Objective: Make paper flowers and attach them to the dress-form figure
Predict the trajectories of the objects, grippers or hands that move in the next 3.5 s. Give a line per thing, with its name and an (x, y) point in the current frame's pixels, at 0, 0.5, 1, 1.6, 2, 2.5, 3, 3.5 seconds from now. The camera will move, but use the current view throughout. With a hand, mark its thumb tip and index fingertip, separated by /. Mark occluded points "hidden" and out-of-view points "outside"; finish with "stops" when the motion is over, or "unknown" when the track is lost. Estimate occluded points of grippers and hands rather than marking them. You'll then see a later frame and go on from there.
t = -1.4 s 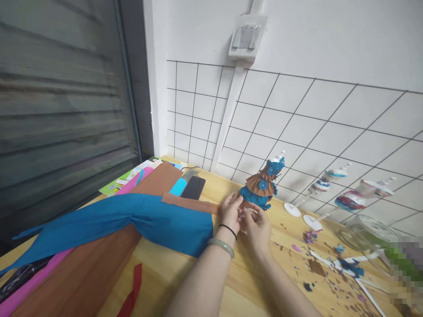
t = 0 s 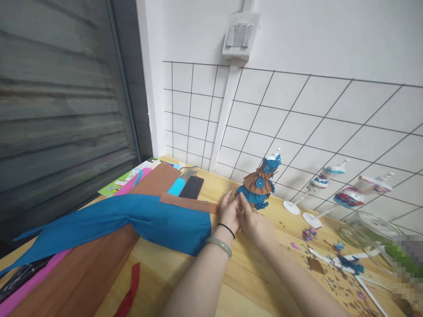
left hand: (241, 196)/(231, 190) (241, 196)/(234, 190) (239, 194)/(237, 194) (241, 196)/(233, 192) (239, 194)/(238, 196) stops
right hand: (241, 213)/(241, 195) (246, 216)/(242, 196) (254, 215)/(242, 199) (253, 216)/(244, 197) (254, 216)/(244, 200) (254, 225)/(245, 211) (272, 256)/(261, 241) (274, 254)/(261, 242)

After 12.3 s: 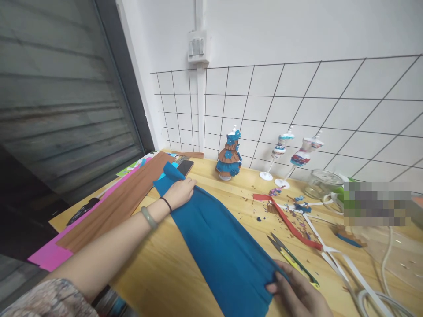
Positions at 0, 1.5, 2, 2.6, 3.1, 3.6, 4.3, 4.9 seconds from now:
dark blue crepe paper sheet: (215, 238) (210, 229) (211, 231) (212, 230) (208, 231) stops
left hand: (192, 187)/(194, 188) (195, 255)/(196, 247) (190, 258)/(191, 254) (210, 235)/(198, 213) (200, 218)/(186, 202) (179, 203)/(169, 195) (192, 196)/(183, 188) (192, 198)/(181, 187)

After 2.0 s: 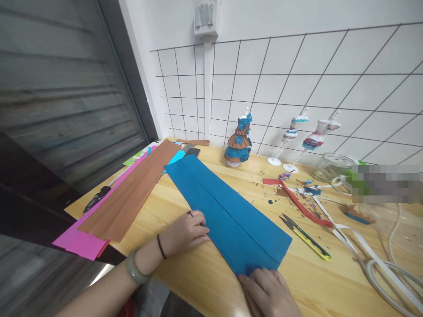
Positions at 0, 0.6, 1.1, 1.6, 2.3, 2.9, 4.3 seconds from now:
left hand: (209, 237)/(208, 234) (225, 217)/(210, 198) (213, 202)/(198, 188) (191, 189)/(179, 181) (202, 182)/(192, 175) (204, 184)/(190, 174) (207, 210)/(195, 190)

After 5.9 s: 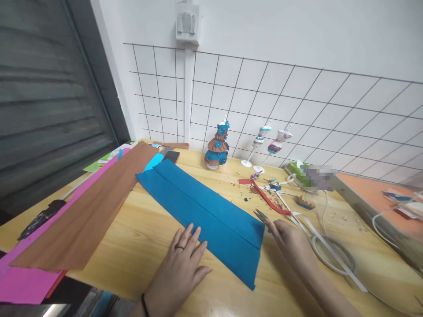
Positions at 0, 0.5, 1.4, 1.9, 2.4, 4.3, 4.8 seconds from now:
dark blue crepe paper sheet: (205, 214) (205, 214) (209, 218) stops
yellow and black thread snips: (268, 223) (274, 226) (291, 264) (270, 247) (253, 233) hidden hidden
left hand: (208, 269)/(208, 243) (207, 266)/(210, 252) (230, 275)/(226, 278) (228, 276)/(224, 280) (241, 279)/(226, 262) (237, 286)/(235, 294) (215, 266)/(213, 272)
right hand: (267, 222)/(274, 238) (282, 237)/(280, 230) (299, 269)/(285, 263) unknown

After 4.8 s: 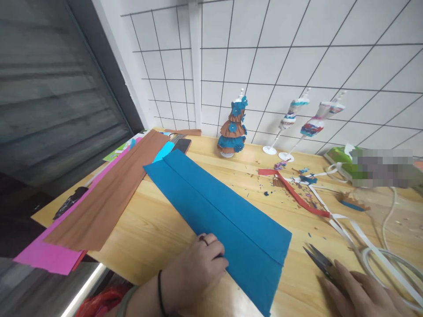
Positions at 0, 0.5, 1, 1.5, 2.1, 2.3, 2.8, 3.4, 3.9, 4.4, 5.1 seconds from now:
dark blue crepe paper sheet: (219, 216) (217, 215) (218, 217) (217, 210) (220, 209) (220, 208) (219, 206) (218, 204) stops
left hand: (222, 268)/(220, 273) (224, 269)/(215, 274) (229, 275)/(223, 279) (241, 266)/(244, 262) (205, 236)/(211, 231) (205, 234)/(206, 233) (199, 222)/(200, 227) (203, 206)/(201, 209) (206, 200)/(202, 201) stops

